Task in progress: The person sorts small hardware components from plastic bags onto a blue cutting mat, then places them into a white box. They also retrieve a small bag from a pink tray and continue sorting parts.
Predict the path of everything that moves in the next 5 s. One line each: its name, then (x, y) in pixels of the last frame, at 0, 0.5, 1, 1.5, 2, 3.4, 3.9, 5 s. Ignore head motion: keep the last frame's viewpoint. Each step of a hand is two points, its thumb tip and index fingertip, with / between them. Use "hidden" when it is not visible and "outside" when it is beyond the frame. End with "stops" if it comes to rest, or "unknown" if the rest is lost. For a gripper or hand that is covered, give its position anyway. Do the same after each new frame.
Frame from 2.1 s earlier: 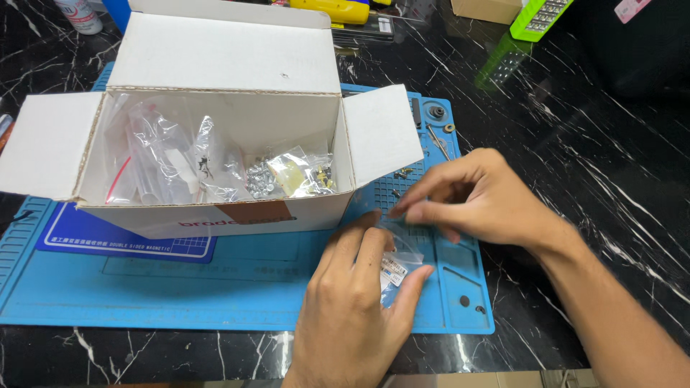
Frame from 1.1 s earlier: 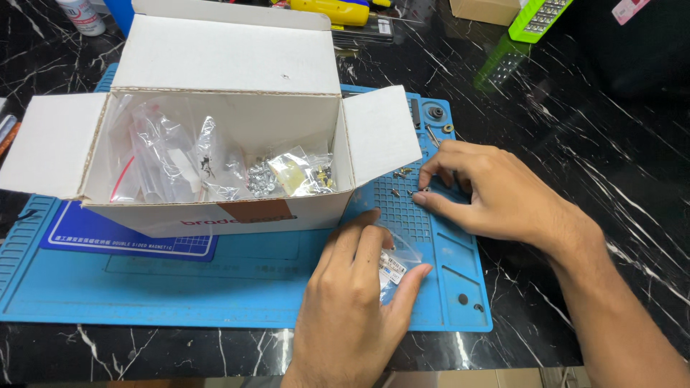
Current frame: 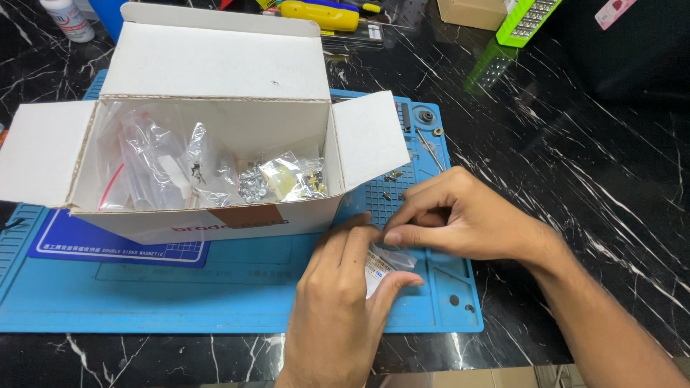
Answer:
left hand: (423, 280)/(381, 244) (415, 272)/(383, 240) (424, 280)/(384, 236) (420, 274)/(384, 233) (373, 252)/(381, 245) (351, 264)/(381, 230) (356, 256)/(380, 231) (360, 252)/(380, 232)
right hand: (389, 239)/(387, 240) (392, 217)/(390, 218) (391, 229)/(387, 225) (398, 214)/(395, 211) (387, 205)/(387, 192) (398, 233)/(401, 233) (417, 160)/(409, 150) (394, 178)/(394, 174)

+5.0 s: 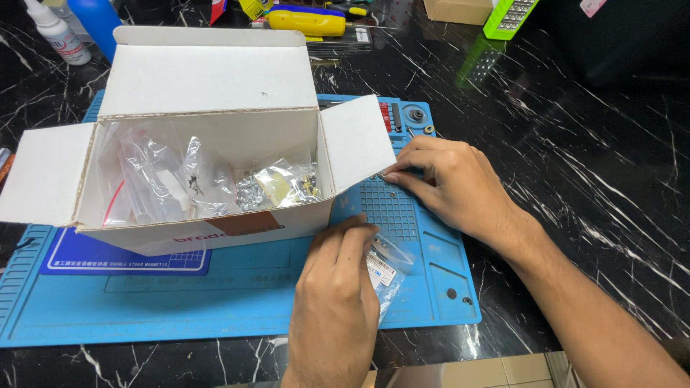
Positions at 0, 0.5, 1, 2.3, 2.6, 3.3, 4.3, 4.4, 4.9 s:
left hand: (357, 252)/(375, 231) (353, 260)/(377, 227) (374, 245)/(378, 235) (363, 259)/(370, 270) (360, 260)/(369, 268) (362, 260)/(368, 272) (358, 258)/(374, 262) (356, 258)/(375, 262) (363, 258)/(375, 255)
right hand: (388, 178)/(387, 173) (391, 196)/(395, 198) (397, 251)/(392, 249) (389, 254)/(389, 248) (395, 249)/(395, 248) (389, 259)/(387, 248) (411, 175)/(413, 172) (409, 171)/(409, 165) (427, 167)/(409, 170)

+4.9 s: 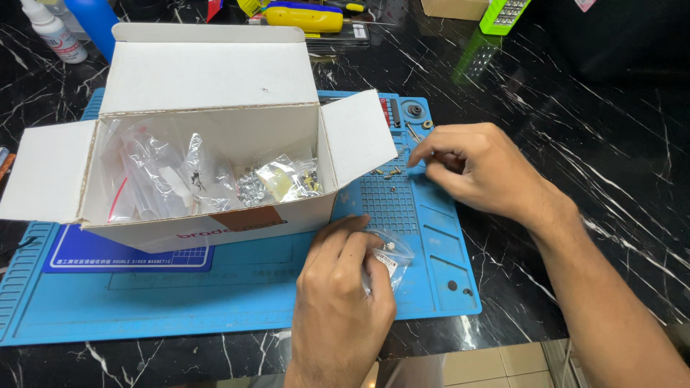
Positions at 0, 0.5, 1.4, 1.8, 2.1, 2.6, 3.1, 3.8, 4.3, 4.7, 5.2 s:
small clear zip bag with label: (390, 260) (389, 260) (388, 271) (399, 273) (408, 294) (390, 367) outside outside outside (222, 149) hidden
white cardboard box: (208, 164) (208, 164) (208, 164) (208, 164) (208, 164) (208, 164) (208, 164) (208, 164) (208, 164) (216, 149) (252, 135)
left hand: (364, 253)/(377, 250) (365, 251)/(376, 243) (367, 238)/(376, 230) (358, 236)/(371, 235) (369, 256)/(379, 258) (342, 356)/(344, 330) (350, 363)/(358, 377) outside outside (219, 282)/(201, 211) (229, 226)/(228, 182)
right hand: (427, 162)/(409, 165) (413, 180)/(393, 182) (389, 234)/(383, 232) (405, 243)/(396, 238) (428, 273)/(426, 269) (427, 342)/(429, 315) outside/(411, 366) outside (323, 379)/(307, 355) (221, 115)/(227, 116) (226, 158)/(231, 151)

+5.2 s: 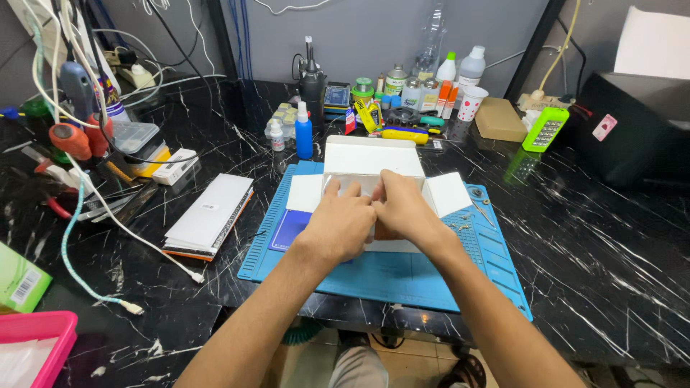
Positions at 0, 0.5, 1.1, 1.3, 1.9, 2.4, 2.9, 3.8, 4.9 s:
white cardboard box: (373, 198) (369, 206) (367, 213) (402, 215) stops
left hand: (367, 241)/(370, 216) (363, 243)/(358, 226) (342, 233)/(344, 227) (303, 168)/(308, 179) (268, 99)/(276, 96) (273, 102)/(277, 96) (268, 105)/(280, 90) (270, 124)/(266, 122) (273, 119)/(267, 112)
right hand: (375, 202)/(378, 199) (360, 216)/(355, 213) (356, 216)/(357, 188) (344, 196)/(343, 181) (301, 119)/(291, 91) (309, 112)/(308, 108) stops

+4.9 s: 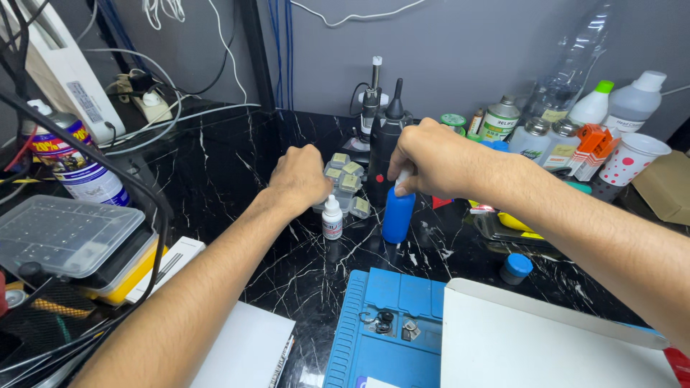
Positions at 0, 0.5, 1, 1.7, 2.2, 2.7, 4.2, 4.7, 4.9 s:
blue spray bottle: (398, 211) (399, 213) (399, 212) (409, 218) (416, 222) stops
small clear plastic parts container: hidden hidden (339, 174) (454, 214) hidden outside outside outside outside
left hand: (329, 184)/(320, 171) (349, 192)/(357, 175) (347, 176)/(347, 175) (442, 203)/(446, 199) unknown
right hand: (399, 189)/(395, 177) (400, 189)/(394, 176) (400, 189)/(394, 176) (465, 214)/(456, 226) unknown

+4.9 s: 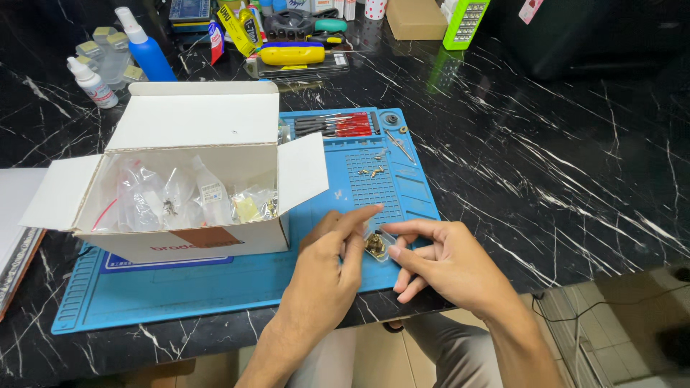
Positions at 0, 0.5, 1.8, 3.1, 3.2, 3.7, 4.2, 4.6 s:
small clear plastic parts container: (377, 245) (377, 244) (357, 225) stops
left hand: (358, 227)/(378, 203) (362, 249)/(377, 226) (360, 237)/(356, 214) (360, 237)/(343, 234) (360, 237)/(343, 234) (360, 236)/(344, 233) (358, 237)/(345, 226) (360, 237)/(346, 224)
right hand: (388, 249)/(379, 231) (386, 240)/(383, 231) (376, 174)/(370, 169) (365, 216)/(365, 198) (370, 205)/(369, 196) (382, 178)/(385, 169) (375, 190)/(374, 187) (392, 176)/(384, 169)

